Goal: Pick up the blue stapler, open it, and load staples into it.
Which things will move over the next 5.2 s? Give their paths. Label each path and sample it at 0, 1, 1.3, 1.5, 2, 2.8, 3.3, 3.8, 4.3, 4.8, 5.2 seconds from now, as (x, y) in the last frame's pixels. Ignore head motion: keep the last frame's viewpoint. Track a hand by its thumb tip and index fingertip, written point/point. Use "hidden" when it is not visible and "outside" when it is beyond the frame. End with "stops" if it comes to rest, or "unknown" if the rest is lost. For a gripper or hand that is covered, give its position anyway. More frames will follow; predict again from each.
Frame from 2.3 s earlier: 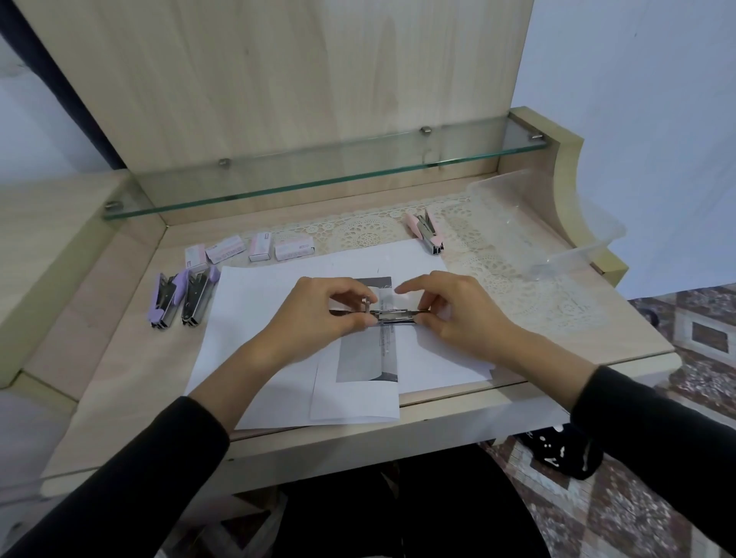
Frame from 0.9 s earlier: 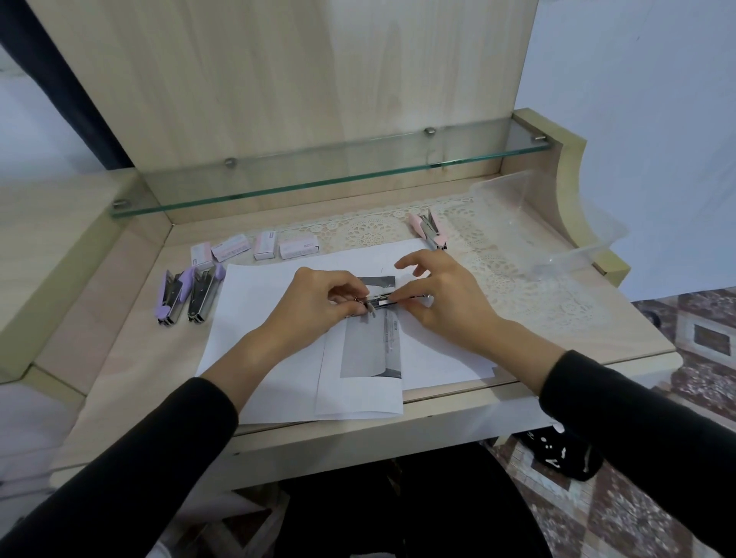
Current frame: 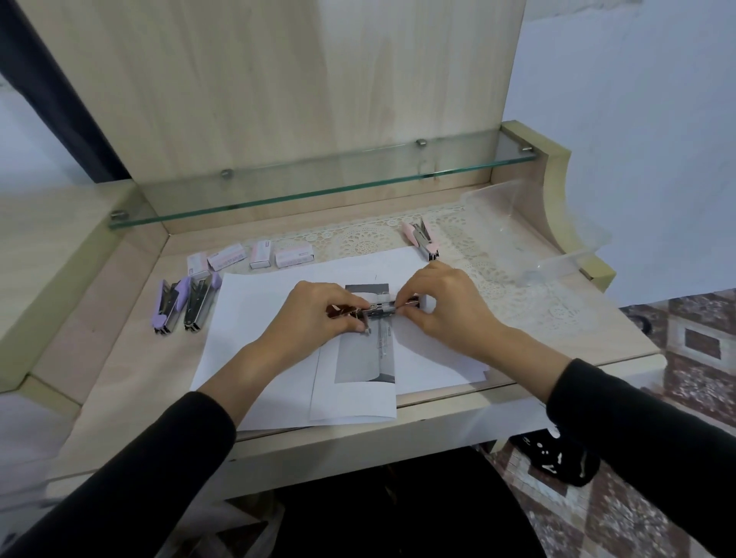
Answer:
blue stapler: (374, 309) (379, 310) (380, 309) (378, 311) (347, 314) stops
pink staple box: (294, 255) (294, 255) (294, 255) (294, 255) (297, 251) (303, 266) (298, 285) (293, 285) stops
dark strip of staples: (385, 307) (523, 246) (536, 258) stops
left hand: (366, 324)/(370, 302) (371, 331)/(372, 308) (372, 330)/(375, 308) (370, 322)/(377, 302) (301, 252)/(300, 235) (307, 265)/(313, 242) (291, 287)/(283, 260) (293, 288)/(280, 269) (290, 292)/(277, 268) (302, 297)/(302, 275) (301, 299)/(301, 275)
right hand: (401, 307)/(397, 307) (537, 220)/(527, 220) (506, 207)/(497, 211) (429, 234)/(422, 230) (362, 262)/(356, 261) (347, 272)/(341, 270) (326, 284)/(322, 271) (311, 292)/(314, 279) (314, 292)/(312, 277) (314, 294)/(315, 277) (315, 293)/(312, 272)

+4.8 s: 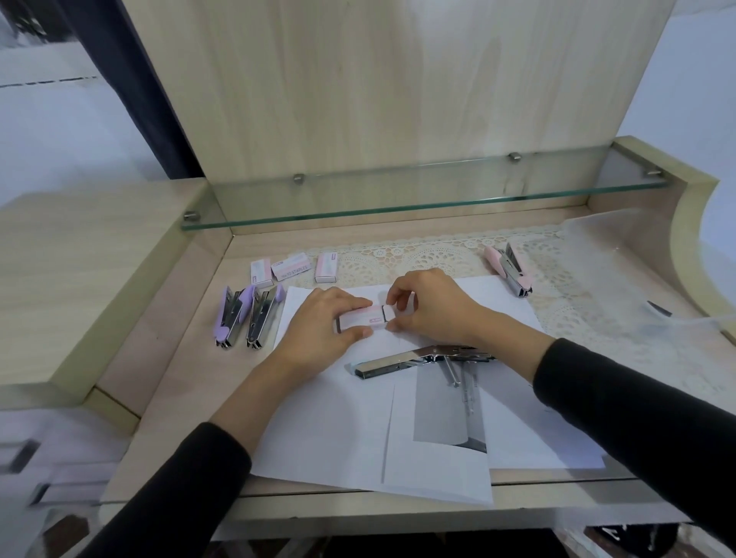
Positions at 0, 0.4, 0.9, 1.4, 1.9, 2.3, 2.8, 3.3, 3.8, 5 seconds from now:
right hand: (385, 322)/(386, 302) (386, 322)/(384, 296) (412, 307)/(403, 309) (392, 309)/(410, 307) (399, 311)/(408, 304) (374, 315)/(412, 308) (404, 314)/(412, 308) (396, 309)/(407, 312) (408, 315)/(415, 315) (386, 321)/(401, 313)

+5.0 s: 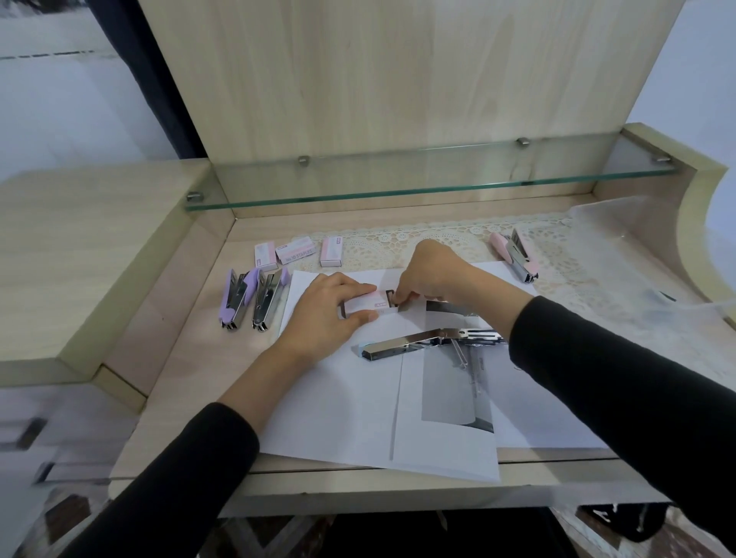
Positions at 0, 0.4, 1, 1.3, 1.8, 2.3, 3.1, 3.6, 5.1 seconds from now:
pink staple box: (367, 303) (366, 302) (370, 296) (381, 294) (378, 296) (379, 295) (383, 295) (374, 297) (374, 253)
silver strip of staples: hidden hidden hidden hidden (400, 294) (406, 286) (445, 280) (438, 306) (439, 286)
left hand: (375, 308)/(374, 282) (371, 310)/(372, 285) (386, 304)/(381, 269) (393, 296)/(396, 283) (392, 297)/(396, 281) (392, 297)/(396, 282) (391, 293)/(395, 279) (367, 302)/(363, 278) (373, 250)/(368, 231)
right hand: (392, 304)/(409, 297) (402, 303)/(405, 302) (403, 297)/(397, 287) (397, 307)/(400, 290) (393, 303)/(396, 286) (400, 273)/(403, 283) (451, 279)/(440, 276) (462, 298)/(434, 298) (442, 294)/(433, 283)

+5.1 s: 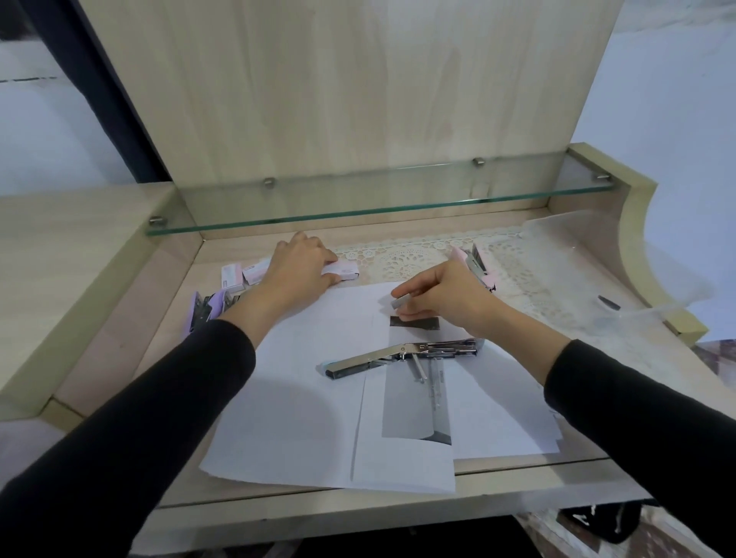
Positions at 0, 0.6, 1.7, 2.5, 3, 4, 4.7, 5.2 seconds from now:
blue stapler: (401, 353) (415, 350) (433, 362) (429, 359) (430, 359) (438, 359) stops
silver strip of staples: (400, 301) (438, 296) (442, 352) (440, 360) (440, 361) hidden hidden hidden
left hand: (340, 268)/(335, 249) (402, 375)/(422, 345) (432, 358)/(434, 340) (432, 353)/(434, 344) (430, 352)/(431, 346) (428, 350)/(431, 345) (447, 345)/(448, 338) (442, 369)/(445, 359)
right hand: (404, 309)/(395, 298) (442, 313)/(437, 291) (455, 350)/(450, 351) (449, 358)/(449, 359) (455, 365)/(446, 357) (485, 366)/(473, 350) (478, 369)/(476, 355) (476, 369)/(474, 355)

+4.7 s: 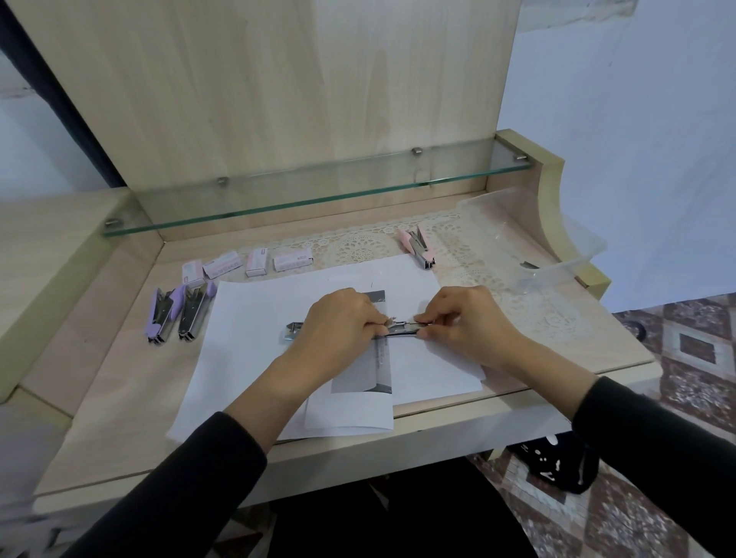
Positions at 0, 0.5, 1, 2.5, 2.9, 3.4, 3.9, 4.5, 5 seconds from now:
blue stapler: (391, 329) (389, 328) (369, 329) (403, 325) (406, 326) (378, 312) (408, 289) (409, 284) (432, 276)
left hand: (389, 313)/(391, 308) (384, 333)/(389, 326) (351, 334)/(346, 307) (397, 325)/(403, 303) (396, 325)/(407, 304) (374, 311)/(385, 296) (391, 327)/(385, 305) (393, 315)/(396, 287) (362, 290)/(353, 280)
right hand: (418, 332)/(416, 320) (417, 332)/(415, 320) (416, 332)/(411, 316) (436, 326)/(417, 312) (437, 326)/(414, 308) (416, 334)/(405, 303) (404, 296)/(419, 272) (408, 270)/(400, 246) (419, 251)/(412, 277)

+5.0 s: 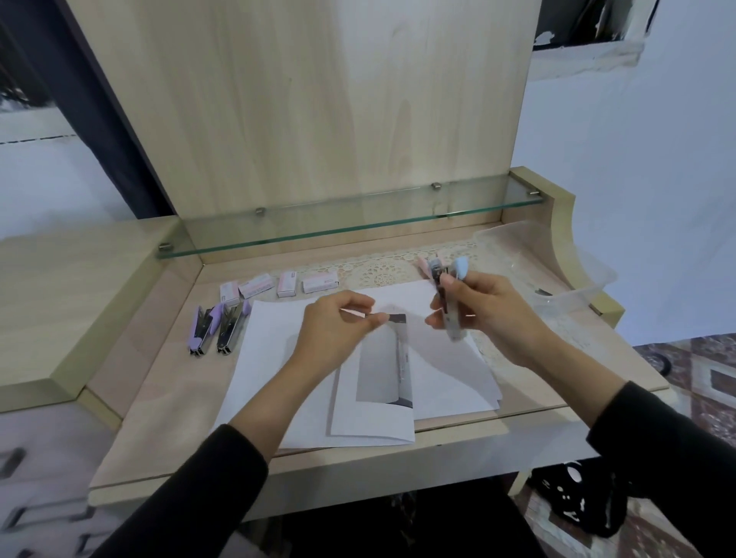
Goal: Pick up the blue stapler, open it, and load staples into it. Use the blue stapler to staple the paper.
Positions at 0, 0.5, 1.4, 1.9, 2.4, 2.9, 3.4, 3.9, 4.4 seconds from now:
blue stapler: (451, 299) (451, 309) (425, 298) (413, 310) (414, 313) (415, 299) (415, 300) (417, 310) (422, 310)
white paper with gray printed picture: (321, 370) (320, 372) (338, 365) (339, 367) (349, 382) (348, 358) (360, 368) (358, 385) (350, 372)
left hand: (386, 311)/(378, 302) (395, 328)/(390, 289) (382, 284)/(392, 267) (394, 288)/(405, 271) (401, 325)/(389, 314) (403, 301)/(389, 293) (398, 303)/(397, 293) (385, 289)/(399, 285) (413, 307)/(400, 296)
right hand: (439, 277)/(433, 300) (436, 286)/(423, 284) (408, 300)/(408, 289) (395, 310)/(423, 313) (400, 316)/(418, 318) (402, 302)/(413, 296) (400, 303)/(402, 297) (400, 312)/(408, 308) (407, 311)/(422, 312)

